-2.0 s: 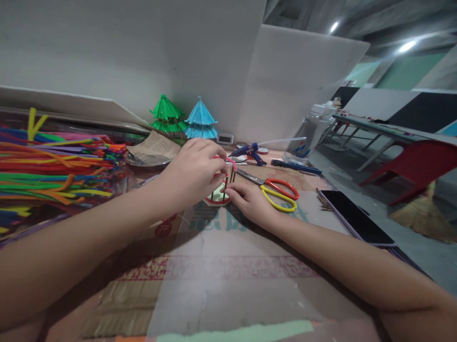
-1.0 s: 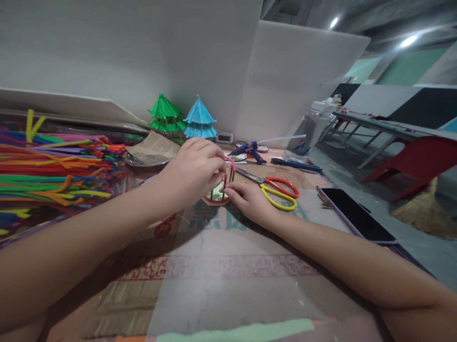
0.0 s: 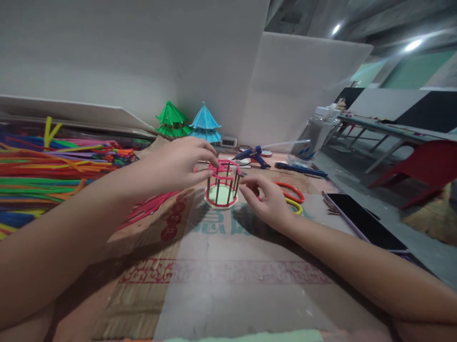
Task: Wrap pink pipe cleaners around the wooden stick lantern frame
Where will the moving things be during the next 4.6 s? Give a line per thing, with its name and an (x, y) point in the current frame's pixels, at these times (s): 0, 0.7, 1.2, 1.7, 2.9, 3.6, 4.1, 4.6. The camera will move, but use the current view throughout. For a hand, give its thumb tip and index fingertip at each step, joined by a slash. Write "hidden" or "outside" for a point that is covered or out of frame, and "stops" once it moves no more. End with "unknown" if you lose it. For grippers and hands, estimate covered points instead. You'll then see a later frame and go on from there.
wooden stick lantern frame: (223, 184) (225, 188) (228, 188) (228, 189) (228, 183) (234, 184) stops
left hand: (215, 169)/(217, 169) (226, 186)/(229, 177) (231, 188)/(231, 183) (231, 188)/(232, 187) (231, 199)/(227, 176) (229, 198)/(231, 181) (231, 198)/(232, 174) (233, 198)/(231, 170)
right hand: (240, 186)/(238, 187) (232, 173)/(232, 175) (236, 180)/(235, 182) (235, 180)/(233, 185) (262, 172)/(262, 182) (248, 201)/(247, 204) (249, 199)/(247, 201) (250, 198)/(249, 200)

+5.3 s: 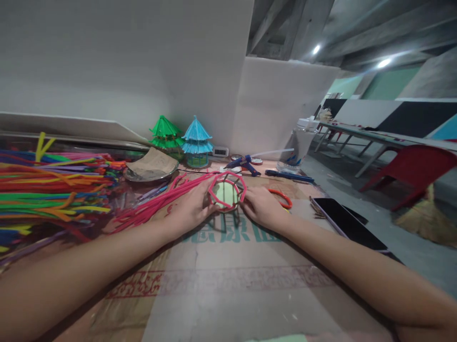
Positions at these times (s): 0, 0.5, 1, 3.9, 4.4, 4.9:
short pink pipe cleaner: hidden hidden hidden (254, 177) (253, 177) (249, 167)
right hand: (241, 201)/(240, 203) (242, 199)/(239, 196) (243, 201)/(239, 199) (254, 185)/(250, 180) (254, 185)/(249, 180) (250, 167)/(246, 169)

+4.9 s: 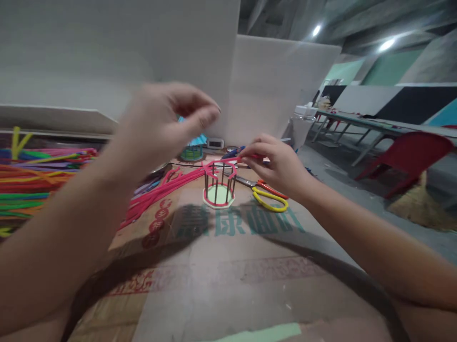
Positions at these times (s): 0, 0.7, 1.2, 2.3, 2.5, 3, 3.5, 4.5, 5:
short pink pipe cleaner: (239, 158) (227, 168) (218, 170) (214, 173) (213, 173) (215, 173) (217, 172) (217, 177) (217, 176)
left hand: (218, 122)/(218, 119) (222, 166)/(228, 167) (223, 173)/(218, 174) (213, 173)/(215, 177) (213, 173)/(216, 177) (213, 173)/(215, 179) (220, 172)/(217, 175) (212, 174)/(218, 179) (215, 175)/(217, 180)
right hand: (242, 158)/(238, 160) (234, 169)/(230, 172) (231, 170)/(228, 170) (230, 174)/(221, 176) (231, 175)/(221, 178) (230, 175)/(221, 177) (231, 175)/(224, 179) (233, 179)/(228, 181) (233, 180)/(229, 181)

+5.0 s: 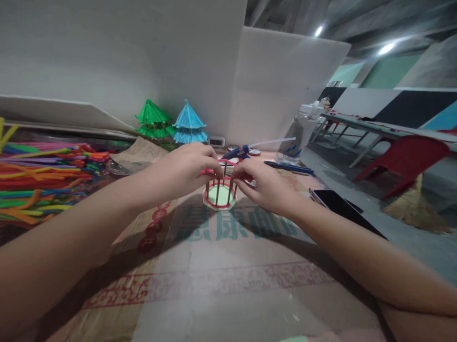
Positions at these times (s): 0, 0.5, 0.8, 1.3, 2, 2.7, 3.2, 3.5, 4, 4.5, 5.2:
red and yellow scissors: (268, 189) (268, 189) (268, 189) (268, 189) (268, 189) (268, 189) (268, 189) (258, 187) (264, 179) (268, 189) (270, 195)
short pink pipe cleaner: (220, 176) (220, 176) (220, 176) (220, 176) (237, 173) (252, 165) (250, 155) (236, 125) (233, 127) (222, 108) (250, 163)
left hand: (218, 174)/(220, 180) (217, 174)/(220, 180) (217, 175)/(220, 180) (216, 176)/(220, 180) (236, 174)/(240, 171) (257, 186)/(266, 164) (242, 160)/(233, 167) (220, 130)/(216, 136) (219, 128)/(214, 140) (202, 107)/(197, 120) (237, 167)/(231, 172)
right hand: (237, 180)/(233, 181) (238, 180)/(234, 183) (236, 179)/(234, 184) (236, 179)/(234, 183) (240, 171)/(239, 173) (267, 158)/(266, 165) (266, 156)/(265, 142) (270, 194)/(264, 177) (266, 185)/(259, 173) (268, 222)/(254, 190) (280, 238)/(246, 195)

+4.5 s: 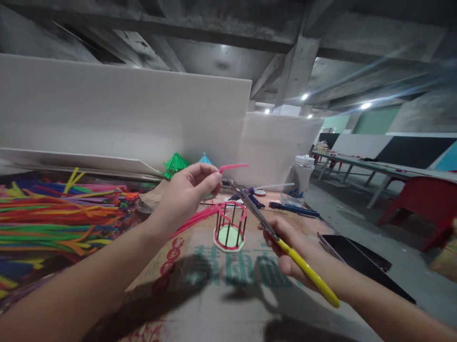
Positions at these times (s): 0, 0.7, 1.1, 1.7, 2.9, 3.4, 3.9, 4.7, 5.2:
red and yellow scissors: (271, 233) (270, 238) (271, 238) (272, 240) (271, 221) (263, 232) stops
short pink pipe cleaner: (233, 166) (255, 207) (253, 206) (259, 209) (218, 246) (218, 246) (197, 252) (248, 243) (248, 243)
tiny pink pipe cleaner piece: hidden hidden hidden hidden (225, 180) (226, 176) (226, 175) (224, 184) (223, 203)
left hand: (223, 175)/(218, 180) (245, 213)/(240, 217) (249, 213)/(242, 218) (252, 214)/(242, 218) (225, 184)/(220, 186) (225, 181)/(228, 172) (225, 180)/(229, 173) (225, 187)/(220, 189) (226, 205)/(221, 207)
right hand: (272, 264)/(260, 233) (279, 275)/(252, 237) (283, 271)/(253, 241) (272, 270)/(253, 235) (267, 230)/(267, 223) (250, 259)/(257, 262) (215, 272)/(204, 267) (255, 203)/(257, 199) (250, 198)/(250, 197)

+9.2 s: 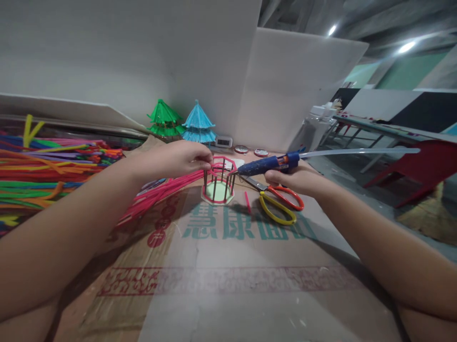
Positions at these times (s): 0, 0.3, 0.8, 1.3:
right hand: (259, 174)/(261, 176) (257, 175)/(254, 168) (257, 174)/(253, 164) (256, 176)/(255, 171)

